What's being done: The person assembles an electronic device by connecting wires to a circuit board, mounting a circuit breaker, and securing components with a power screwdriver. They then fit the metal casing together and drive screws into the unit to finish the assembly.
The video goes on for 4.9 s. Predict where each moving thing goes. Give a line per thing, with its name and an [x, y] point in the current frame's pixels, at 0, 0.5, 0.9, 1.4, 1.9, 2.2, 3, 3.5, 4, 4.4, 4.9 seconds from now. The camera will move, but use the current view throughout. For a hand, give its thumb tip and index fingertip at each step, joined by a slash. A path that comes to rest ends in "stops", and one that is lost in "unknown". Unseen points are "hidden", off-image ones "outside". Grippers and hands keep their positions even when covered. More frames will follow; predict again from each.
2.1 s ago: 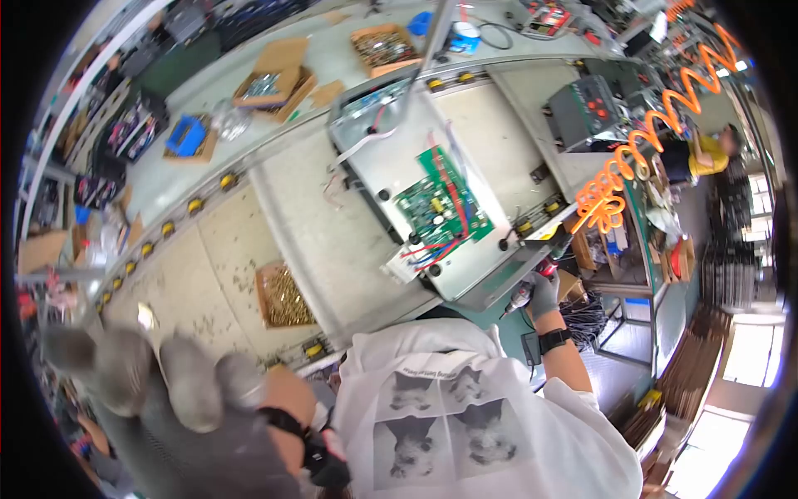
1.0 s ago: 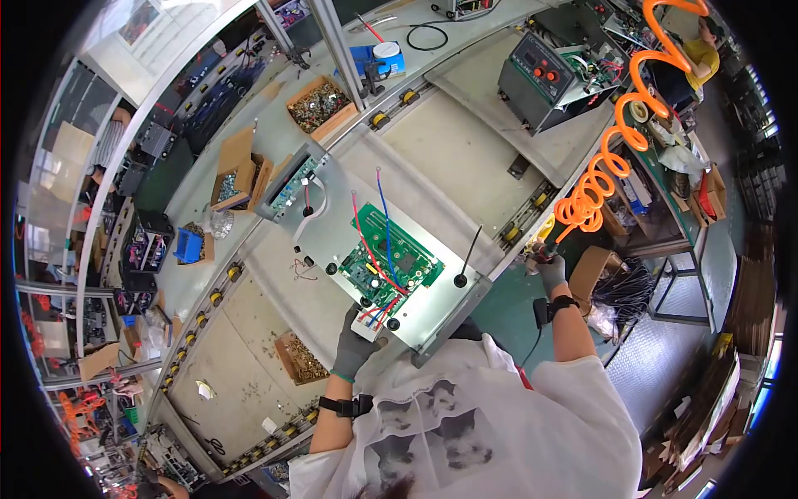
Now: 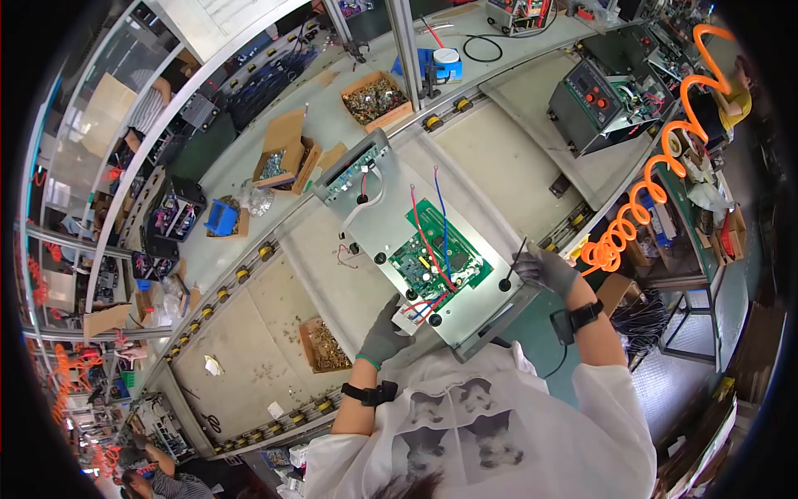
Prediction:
white circuit breaker with red switches: [408, 319] [408, 319] [408, 319] [408, 319] [408, 319] [408, 319] [408, 319] [421, 340] [412, 328] stops
thick black wire: [515, 259] [462, 276] [465, 286] hidden hidden hidden [463, 270] hidden hidden hidden hidden
left hand: [415, 336]/[401, 295] [442, 301]/[435, 274] [453, 297]/[451, 282] [384, 311]/[379, 296] [381, 310]/[378, 295] [377, 297]/[375, 283] [379, 254]/[375, 245] [402, 320]/[416, 317] [414, 308]/[414, 304] [416, 300]/[409, 301] [424, 306]/[422, 296]
right hand: [529, 246]/[514, 257] [475, 282]/[465, 277] [469, 296]/[466, 287] [483, 268]/[492, 268] [484, 274]/[486, 268] [476, 272]/[483, 257] [404, 249]/[410, 236] [387, 252]/[393, 240] [390, 248]/[391, 240] stops

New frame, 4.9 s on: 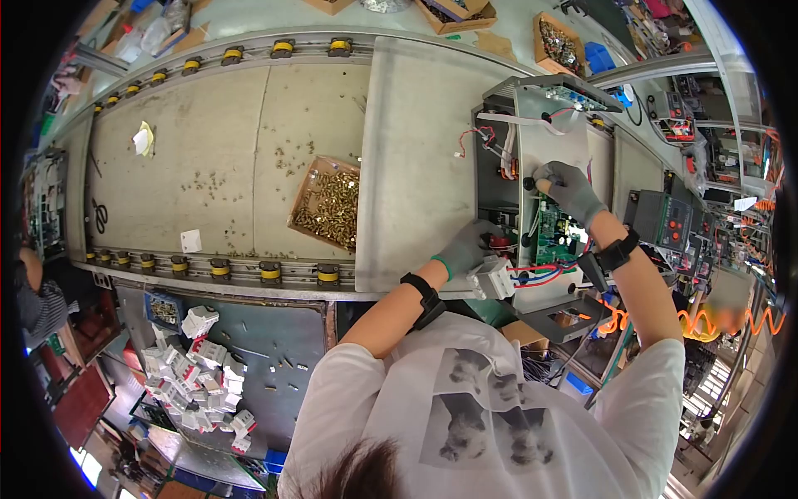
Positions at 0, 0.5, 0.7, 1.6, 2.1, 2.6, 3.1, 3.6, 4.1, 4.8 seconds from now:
left hand: [493, 250]/[497, 238] [495, 243]/[487, 232] [490, 245]/[484, 236] [495, 234]/[498, 217] [545, 210]/[551, 197] [564, 199]/[569, 190] [555, 200]/[563, 192] [556, 203]/[563, 195] [560, 201]/[562, 192] [566, 196]/[556, 185]

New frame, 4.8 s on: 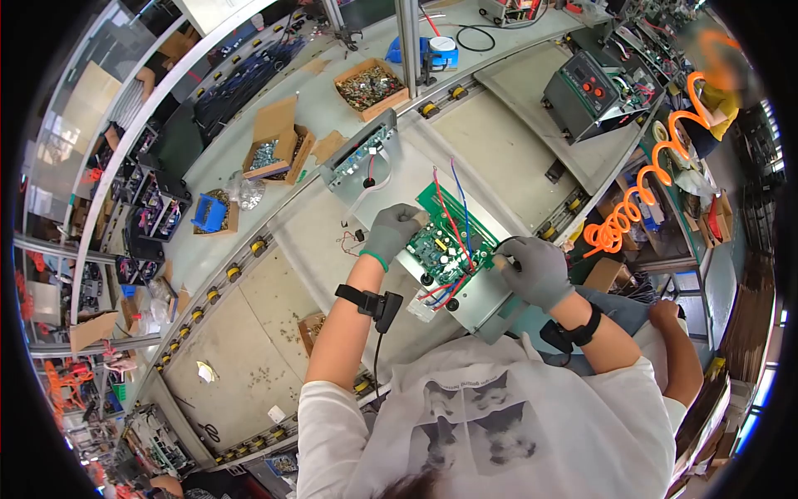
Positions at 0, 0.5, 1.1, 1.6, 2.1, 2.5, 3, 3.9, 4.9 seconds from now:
white ribbon cable: [372, 190] [369, 194] [394, 166] [395, 170] stops
left hand: [425, 220]/[418, 216] [365, 226]/[357, 219] [374, 170]/[365, 164] [373, 174]/[365, 172] [363, 174]/[370, 184] [368, 174]/[363, 179] [364, 174]/[361, 178] [360, 177]/[359, 180] [359, 174]/[355, 182]

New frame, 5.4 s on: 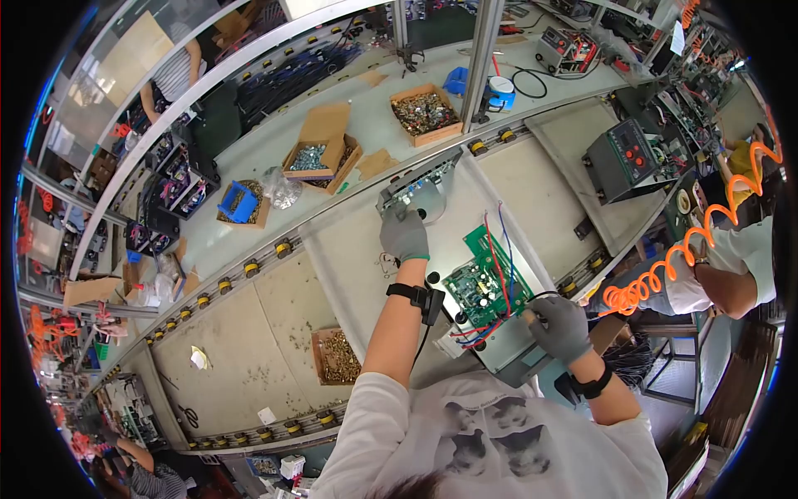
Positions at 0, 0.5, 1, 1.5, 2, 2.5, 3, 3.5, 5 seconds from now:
white ribbon cable: [441, 206] [442, 204] [440, 206] [413, 230] [456, 259] [432, 246] [422, 228] [432, 223] [426, 229]
left hand: [411, 208]/[403, 208] [410, 208]/[372, 193] [404, 208]/[372, 194] [392, 263]/[385, 251] [465, 310]/[479, 284] [453, 284]/[457, 264] [453, 276]/[451, 261] [456, 275]/[455, 267] [459, 267]/[444, 258]

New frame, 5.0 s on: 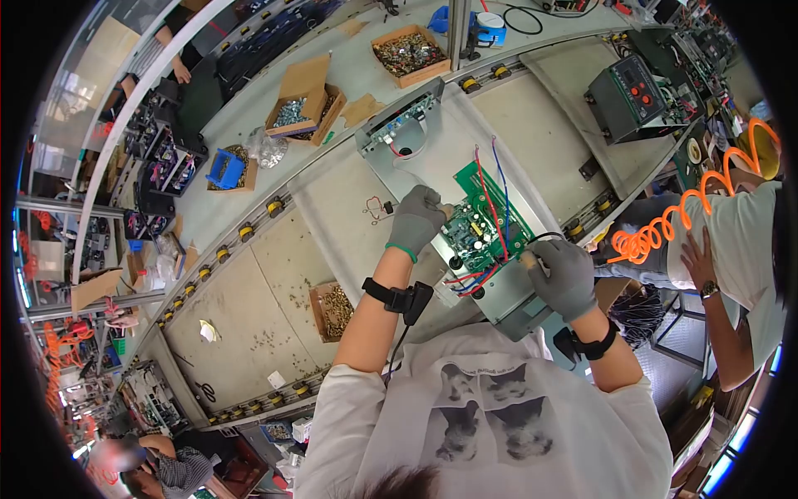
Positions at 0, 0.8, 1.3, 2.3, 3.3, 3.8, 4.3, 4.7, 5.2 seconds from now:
white circuit breaker with red switches: [449, 291] [449, 304] [416, 309] [589, 282] [538, 286] [519, 296] [512, 306] [531, 293] [533, 290]
left hand: [450, 209]/[434, 200] [446, 322]/[450, 280] [413, 361]/[403, 287] [557, 284]/[567, 238] [510, 324]/[512, 255] [501, 325]/[507, 267] [486, 319]/[517, 274] [510, 308]/[536, 265] [507, 292]/[531, 260]
right hand: [529, 257]/[533, 253] [533, 258]/[537, 254] [533, 257]/[538, 257] [607, 311]/[607, 259] [557, 292]/[551, 260] [550, 287]/[570, 236] [577, 259]/[569, 246] [580, 263]/[572, 253] [582, 263]/[572, 253]

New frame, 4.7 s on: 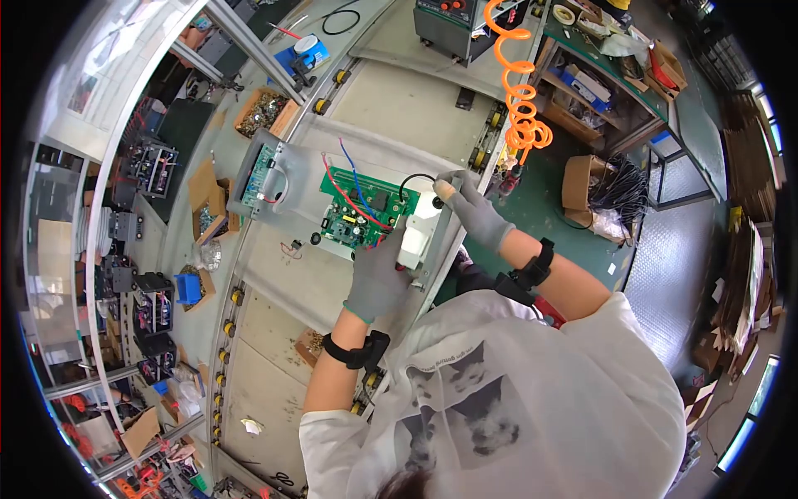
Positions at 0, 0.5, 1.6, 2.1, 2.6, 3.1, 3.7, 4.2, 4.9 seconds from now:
white circuit breaker with red switches: [414, 242] [419, 238] [419, 236] [416, 236] [419, 234] [417, 234] [418, 227] [395, 216] [416, 241]
left hand: [414, 266]/[406, 216] [401, 255]/[404, 214] [412, 257]/[428, 210] [412, 262]/[425, 219] [408, 251]/[428, 214] [414, 227]/[426, 212] [430, 224]/[424, 210] [368, 198]/[382, 190] [425, 260]/[418, 217]

